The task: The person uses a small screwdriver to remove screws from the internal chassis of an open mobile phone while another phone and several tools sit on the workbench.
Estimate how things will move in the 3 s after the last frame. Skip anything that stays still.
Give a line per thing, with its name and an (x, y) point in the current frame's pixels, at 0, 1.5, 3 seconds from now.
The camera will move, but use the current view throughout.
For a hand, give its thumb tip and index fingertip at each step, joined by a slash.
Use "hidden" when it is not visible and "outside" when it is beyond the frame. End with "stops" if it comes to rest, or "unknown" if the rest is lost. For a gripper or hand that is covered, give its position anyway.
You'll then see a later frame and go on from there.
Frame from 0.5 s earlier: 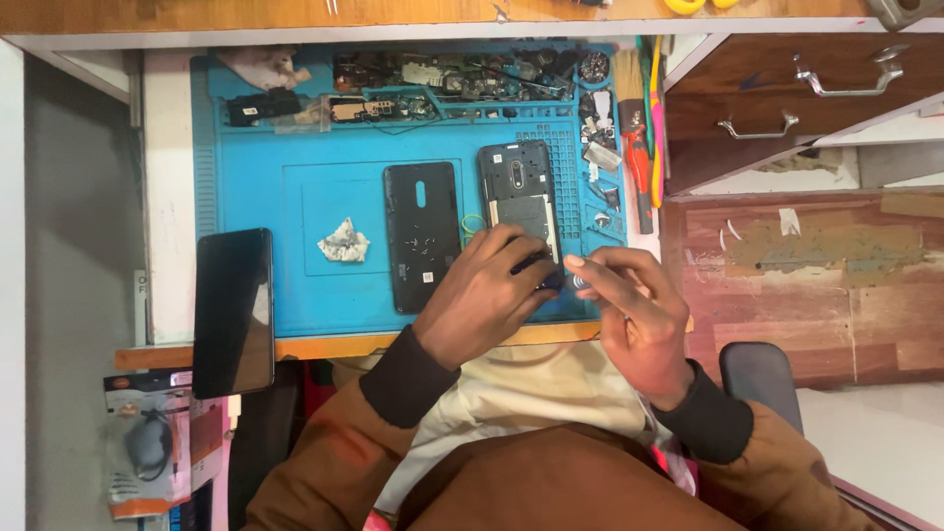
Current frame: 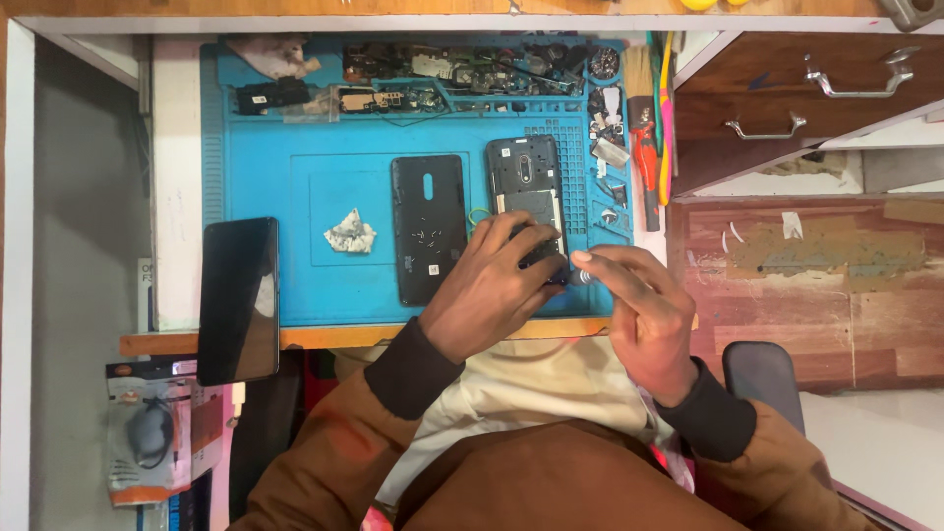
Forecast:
left hand: (555, 295)/(554, 266) (518, 240)/(506, 211) (545, 296)/(551, 268)

